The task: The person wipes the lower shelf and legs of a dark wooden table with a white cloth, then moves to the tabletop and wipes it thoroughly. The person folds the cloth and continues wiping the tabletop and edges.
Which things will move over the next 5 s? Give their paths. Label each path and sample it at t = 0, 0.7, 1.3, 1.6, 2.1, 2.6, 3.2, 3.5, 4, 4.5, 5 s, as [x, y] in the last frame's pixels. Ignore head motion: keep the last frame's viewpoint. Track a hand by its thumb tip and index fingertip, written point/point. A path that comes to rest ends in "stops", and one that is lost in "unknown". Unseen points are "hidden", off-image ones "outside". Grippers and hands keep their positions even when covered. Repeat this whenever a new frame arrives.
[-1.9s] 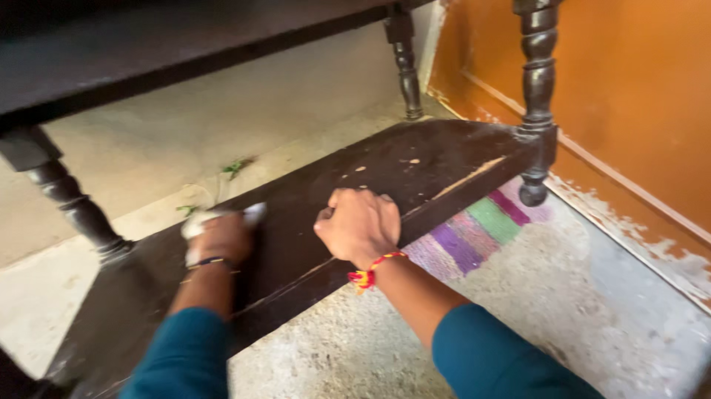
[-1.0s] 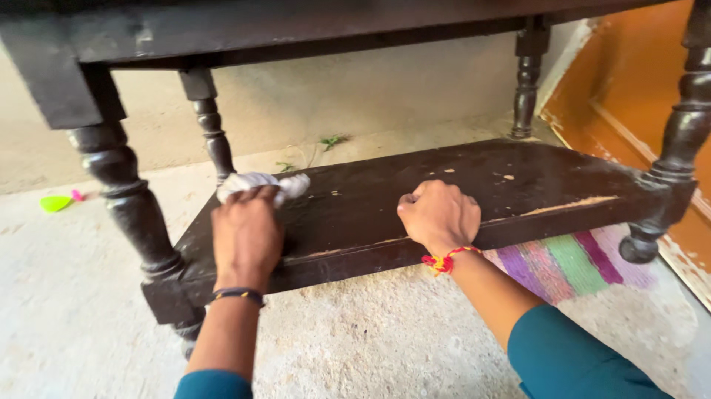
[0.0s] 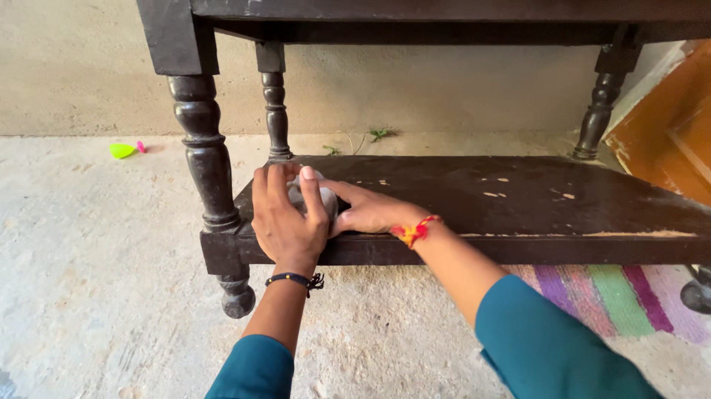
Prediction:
white cloth: [312, 195] [306, 216] [276, 222] [283, 226] [298, 195] [287, 207] [286, 215] [288, 193] [293, 192] [303, 220] [333, 114]
left hand: [308, 167]/[298, 169] [264, 140]/[235, 123] [215, 143]/[171, 87] [214, 153]/[171, 85] [213, 162]/[177, 104] [212, 159]/[180, 105] [215, 160]/[183, 106] [222, 160]/[186, 106] [223, 150]/[186, 99] [234, 159]/[225, 103] [255, 159]/[226, 103]
right hand: [329, 230]/[306, 179] [312, 269]/[297, 198] [270, 237]/[261, 222] [286, 244]/[283, 212] [285, 211]/[296, 182] [285, 228]/[280, 213] [270, 241]/[259, 229] [282, 208]/[273, 194] [284, 211]/[281, 198] [308, 227]/[319, 222] [343, 88]/[327, 100]

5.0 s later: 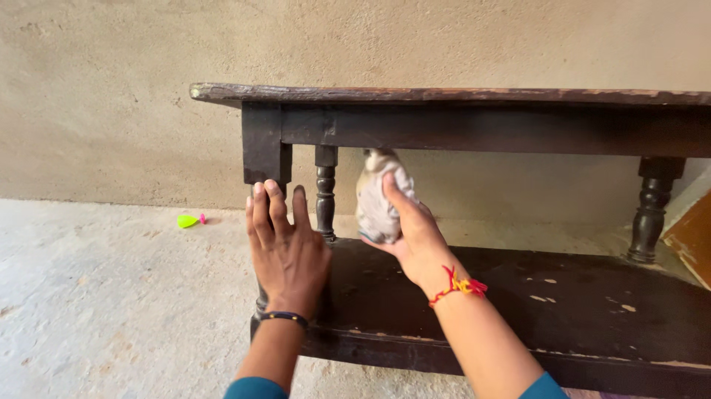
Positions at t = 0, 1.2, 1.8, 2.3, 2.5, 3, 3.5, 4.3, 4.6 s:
white cloth: [381, 197] [388, 240] [388, 249] [430, 258] [416, 256] [395, 222] [393, 215] [345, 204] [377, 213]
left hand: [311, 231]/[295, 185] [348, 238]/[342, 199] [408, 272]/[381, 245] [421, 271]/[413, 261] [400, 262]/[398, 255] [405, 234]/[409, 227] [367, 243]/[397, 219] [339, 224]/[350, 203] [399, 219]/[399, 210]
right hand: [391, 178]/[376, 184] [382, 234]/[380, 242] [407, 297]/[414, 265] [440, 275]/[433, 255] [467, 265]/[461, 241] [427, 247]/[428, 226] [435, 246]/[438, 230] [440, 249]/[443, 224] [434, 247]/[441, 222]

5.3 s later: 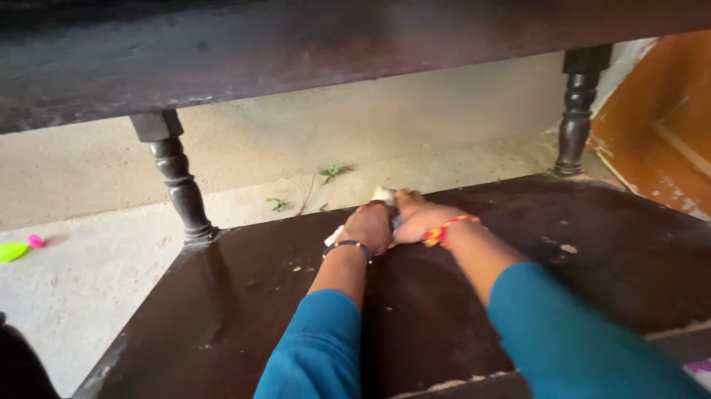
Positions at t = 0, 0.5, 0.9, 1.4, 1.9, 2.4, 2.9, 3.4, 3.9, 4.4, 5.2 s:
white cloth: [375, 213] [456, 232] [436, 218] [449, 222] [425, 246] [423, 248] [423, 239] [439, 230] [425, 274] [434, 263] [477, 260]
left hand: [384, 237]/[392, 216] [430, 247]/[458, 238] [429, 244]/[432, 234] [428, 236]/[438, 225] [432, 245]/[432, 228] [452, 272]/[437, 241] [401, 235]/[380, 237] [390, 248]/[378, 222] [398, 257]/[383, 234] [399, 252]/[380, 243] [387, 245]/[376, 243]
right hand: [383, 238]/[391, 192] [462, 244]/[433, 200] [462, 242]/[445, 216] [452, 218]/[450, 201] [441, 219]/[431, 203] [425, 240]/[426, 227] [421, 256]/[438, 222] [446, 249]/[470, 210] [421, 313]/[435, 251] [426, 293]/[451, 245] [487, 289]/[483, 247]

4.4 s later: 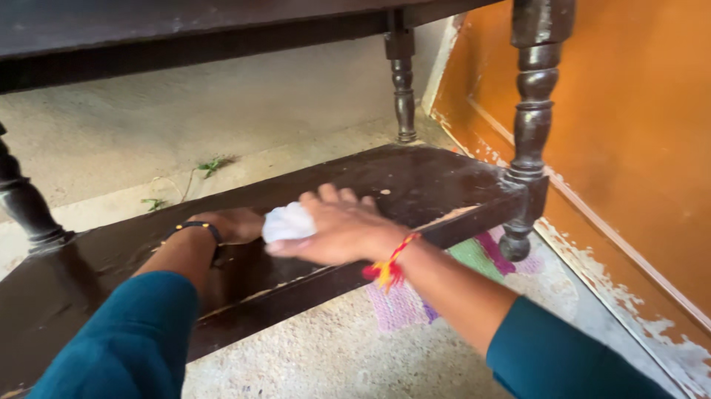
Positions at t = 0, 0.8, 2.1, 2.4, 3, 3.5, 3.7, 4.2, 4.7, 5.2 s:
white cloth: [291, 225] [328, 214] [444, 192] [460, 176] [457, 166] [471, 145] [407, 160] [454, 158] [392, 155] [319, 194]
left hand: [277, 227]/[264, 224] [271, 225]/[265, 227] [459, 192]/[442, 179] [464, 185]/[462, 163] [471, 175]/[459, 152] [476, 174]/[488, 155] [411, 164]/[409, 150] [457, 167]/[450, 149] [388, 156]/[389, 141] [337, 173]/[317, 174]
right hand: [281, 250]/[310, 208] [336, 236]/[334, 203] [511, 143]/[519, 125] [490, 162]/[510, 148] [485, 156]/[516, 143] [489, 151]/[519, 142] [490, 149]/[521, 145] [492, 149]/[516, 146] [496, 152]/[510, 152] [501, 144]/[505, 158]

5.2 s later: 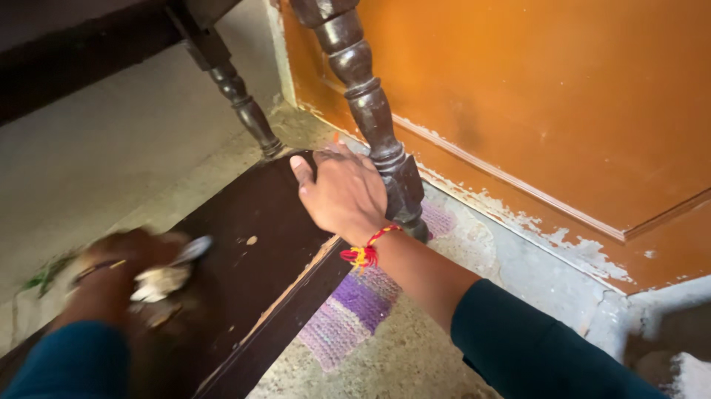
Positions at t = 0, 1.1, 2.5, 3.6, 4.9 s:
white cloth: [164, 275] [296, 203] [321, 62] outside [304, 65]
left hand: [174, 242]/[154, 252] [304, 193]/[298, 182] [323, 71]/[297, 65] outside [335, 70]/[264, 65]
right hand: [296, 161]/[320, 165] [293, 161]/[311, 179] [307, 76]/[343, 41] outside [344, 89]/[354, 17]

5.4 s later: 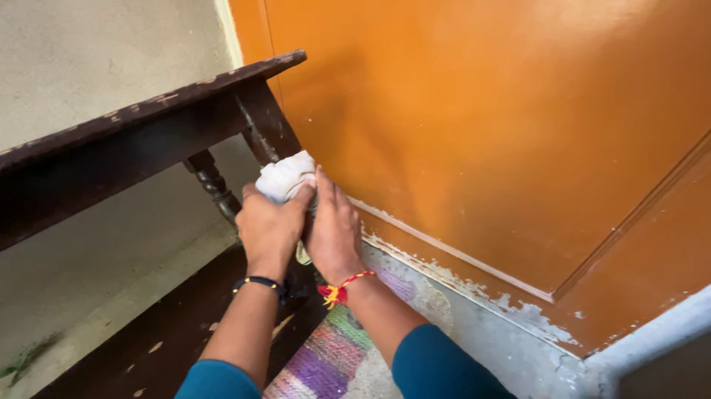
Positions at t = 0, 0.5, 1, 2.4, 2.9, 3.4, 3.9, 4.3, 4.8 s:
white cloth: [287, 177] [297, 197] [308, 215] [362, 339] [356, 339] [355, 394] [335, 372] outside [343, 359]
left hand: [310, 186]/[262, 190] [321, 200]/[266, 200] [329, 223]/[287, 219] [356, 356]/[352, 327] [336, 367]/[341, 330] outside/[344, 379] [321, 397]/[326, 364] outside/[322, 386] [339, 384]/[328, 341]
right hand: [314, 202]/[322, 163] [305, 232]/[327, 184] [321, 255]/[338, 205] [360, 356]/[358, 341] [366, 335]/[364, 342] outside/[337, 393] [346, 392]/[349, 361] outside/[349, 395] [344, 393]/[348, 336]

